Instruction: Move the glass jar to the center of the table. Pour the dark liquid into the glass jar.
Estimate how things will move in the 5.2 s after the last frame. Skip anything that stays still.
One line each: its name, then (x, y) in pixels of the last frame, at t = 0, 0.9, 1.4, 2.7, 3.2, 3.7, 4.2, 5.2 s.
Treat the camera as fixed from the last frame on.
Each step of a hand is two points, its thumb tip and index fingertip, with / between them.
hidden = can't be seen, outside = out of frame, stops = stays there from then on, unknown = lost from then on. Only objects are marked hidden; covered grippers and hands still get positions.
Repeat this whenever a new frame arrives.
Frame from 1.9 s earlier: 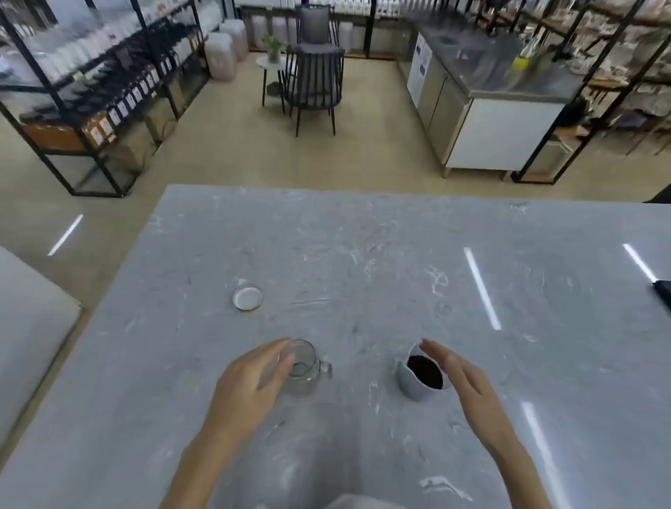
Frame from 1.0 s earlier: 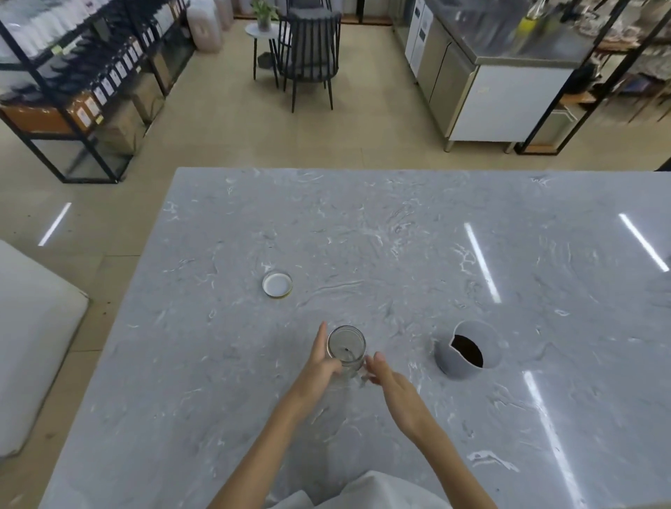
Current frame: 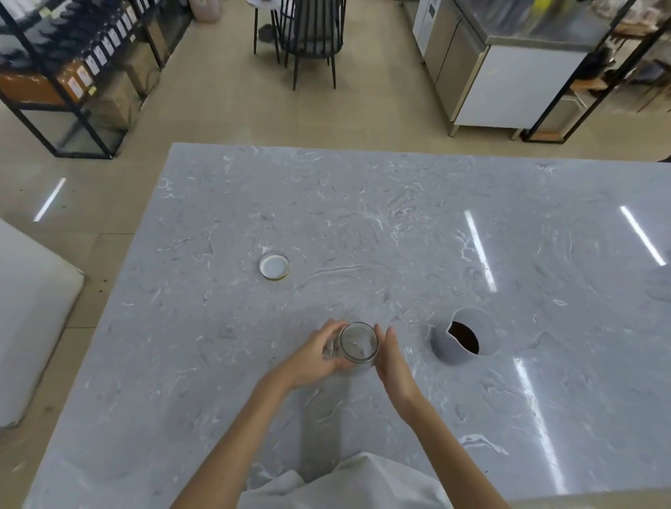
glass jar with handle: (355, 344) (380, 351) (408, 340) (410, 339) (413, 338) (414, 342) (415, 341) (457, 301)
translucent plastic measuring cup: (463, 337) (463, 337) (467, 340) (455, 340) (481, 340) (486, 343) (483, 350) (521, 304)
left hand: (354, 367)/(349, 324) (388, 382)/(373, 331) (417, 368)/(397, 319) (421, 368)/(408, 323) (426, 366)/(413, 315) (429, 369)/(415, 319) (429, 369)/(412, 318) (473, 332)/(458, 276)
right hand: (389, 330)/(375, 326) (400, 350)/(398, 330) (475, 367)/(490, 302) (456, 359)/(459, 316) (482, 351)/(487, 315) (489, 357)/(495, 317) (478, 376)/(504, 312) (525, 320)/(523, 268)

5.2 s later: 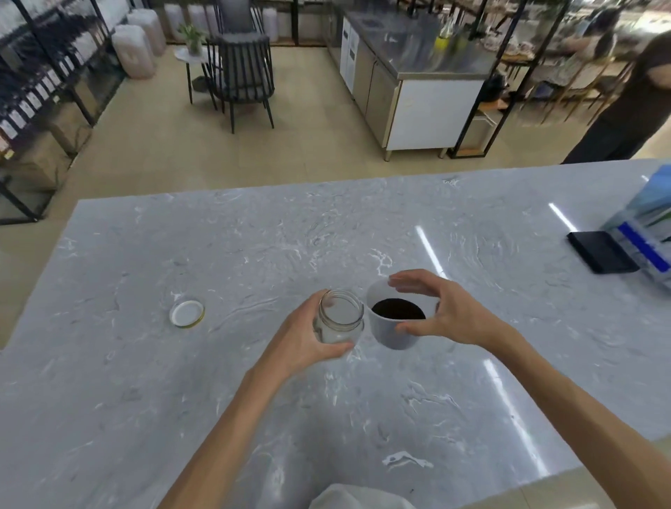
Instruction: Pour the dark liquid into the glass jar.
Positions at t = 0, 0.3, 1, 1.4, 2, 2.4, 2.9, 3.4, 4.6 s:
glass jar with handle: (340, 318) (346, 310) (374, 274) (383, 260) (382, 254) (375, 254) (370, 253) (368, 254) (364, 253)
translucent plastic measuring cup: (399, 312) (409, 290) (403, 228) (409, 215) (405, 197) (395, 194) (389, 193) (384, 195) (381, 193)
left hand: (357, 346)/(341, 294) (363, 340)/(346, 287) (391, 290)/(362, 255) (401, 277)/(371, 246) (406, 260)/(371, 232) (398, 260)/(362, 233) (392, 258)/(357, 231) (391, 259)/(355, 229) (388, 257)/(351, 232)
right hand: (397, 327)/(393, 278) (405, 303)/(391, 257) (393, 251)/(359, 213) (403, 238)/(367, 204) (404, 218)/(365, 189) (395, 218)/(355, 191) (390, 218)/(350, 188) (387, 216)/(346, 187) (384, 215)/(342, 189)

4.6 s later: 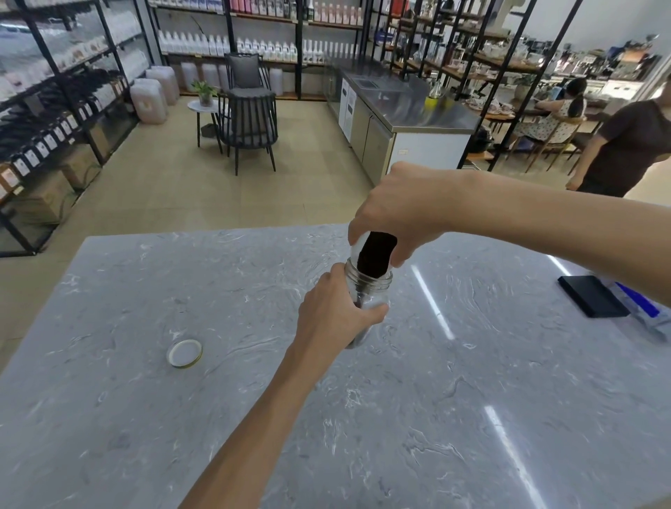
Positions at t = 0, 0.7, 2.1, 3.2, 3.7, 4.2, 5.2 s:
glass jar with handle: (366, 298) (365, 293) (362, 295) (357, 279) (358, 280) (353, 279) (352, 296)
translucent plastic measuring cup: (383, 244) (376, 242) (372, 241) (359, 220) (361, 222) (355, 220) (369, 198)
left hand: (388, 302)/(353, 277) (386, 298)/(351, 272) (384, 297)/(349, 274) (380, 280)/(341, 256) (379, 281)/(341, 256) (375, 281)/(337, 258) (373, 299)/(334, 275)
right hand: (385, 264)/(347, 239) (384, 260)/(343, 236) (384, 257)/(354, 236) (372, 235)/(332, 216) (372, 238)/(328, 219) (364, 245)/(320, 221) (364, 257)/(343, 244)

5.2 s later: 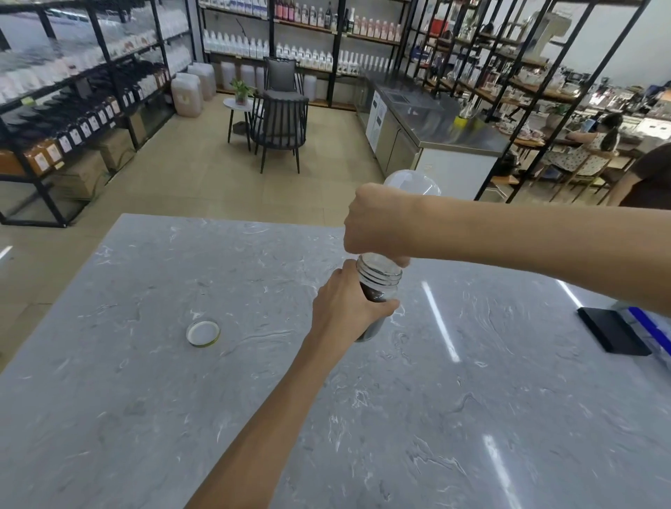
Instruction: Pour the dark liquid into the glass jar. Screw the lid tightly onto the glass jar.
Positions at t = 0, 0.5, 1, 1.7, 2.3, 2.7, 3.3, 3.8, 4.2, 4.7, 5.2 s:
glass jar with handle: (376, 294) (353, 305) (308, 324) (316, 312) (296, 385) (283, 429) (283, 374) (279, 384) (281, 393) (277, 402) (277, 402)
translucent plastic measuring cup: (409, 199) (407, 272) (374, 279) (379, 268) (395, 389) (393, 425) (390, 363) (386, 369) stops
left hand: (398, 299)/(361, 272) (372, 326)/(342, 285) (328, 341)/(305, 301) (339, 326)/(314, 288) (331, 404)/(303, 365) (315, 451)/(291, 399) (315, 382)/(281, 359) (288, 411)/(276, 361) (279, 413)/(268, 359) (215, 341)/(202, 312) (217, 306)/(220, 322)
right hand: (395, 256)/(376, 242) (365, 297)/(347, 245) (350, 303)/(326, 255) (341, 290)/(331, 240) (380, 410)/(399, 357) (394, 445)/(404, 382) (372, 376)/(415, 336) (346, 353)/(346, 339) (316, 366)/(294, 376) (220, 299)/(222, 321) (199, 288)/(203, 297)

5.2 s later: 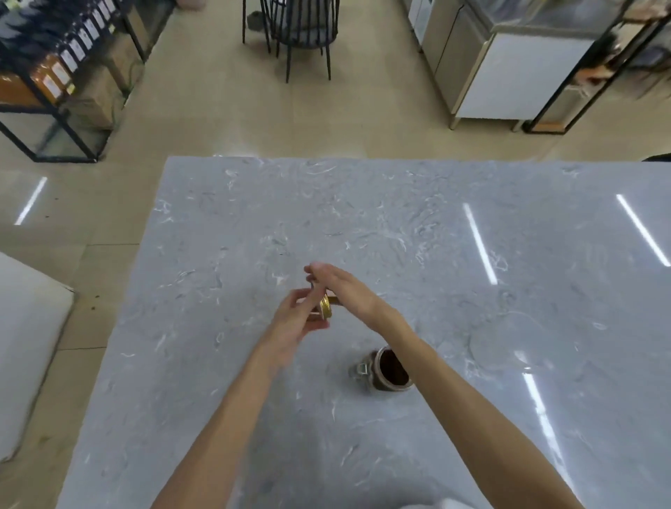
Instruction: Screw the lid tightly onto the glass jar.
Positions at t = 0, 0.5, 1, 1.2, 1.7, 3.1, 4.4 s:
gold metal jar lid: (324, 305) (459, 375) (441, 369) (425, 352) (391, 365) (392, 369) (399, 377)
left hand: (325, 284)/(323, 296) (408, 361)/(409, 390) (401, 401)/(381, 341) (411, 393)/(387, 345) (400, 396)/(380, 344) (400, 396)/(375, 340) (395, 399)/(383, 348)
right hand: (310, 268)/(305, 271) (447, 384)/(454, 354) (457, 357)/(428, 356) (416, 351)/(416, 336) (386, 386)/(377, 344) (385, 388)/(368, 345) (399, 395)/(369, 360)

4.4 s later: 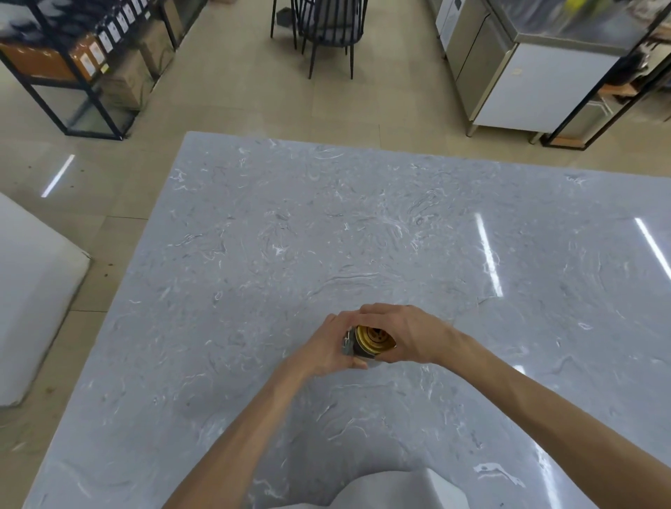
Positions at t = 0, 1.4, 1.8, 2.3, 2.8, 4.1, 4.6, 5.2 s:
gold metal jar lid: (373, 339) (374, 342) (371, 341) (374, 339) (385, 350) (378, 349) (381, 349) (379, 355)
left hand: (370, 363)/(364, 318) (373, 367)/(368, 315) (370, 366)/(371, 321) (379, 375)/(376, 329) (376, 374)/(373, 324) (378, 375)/(378, 328) (379, 376)/(372, 324) (374, 378)/(380, 341)
right hand: (372, 355)/(347, 320) (374, 357)/(351, 331) (365, 352)/(349, 318) (359, 354)/(382, 325) (392, 367)/(356, 334) (381, 364)/(358, 333) (378, 332)/(380, 302) (367, 358)/(364, 339)

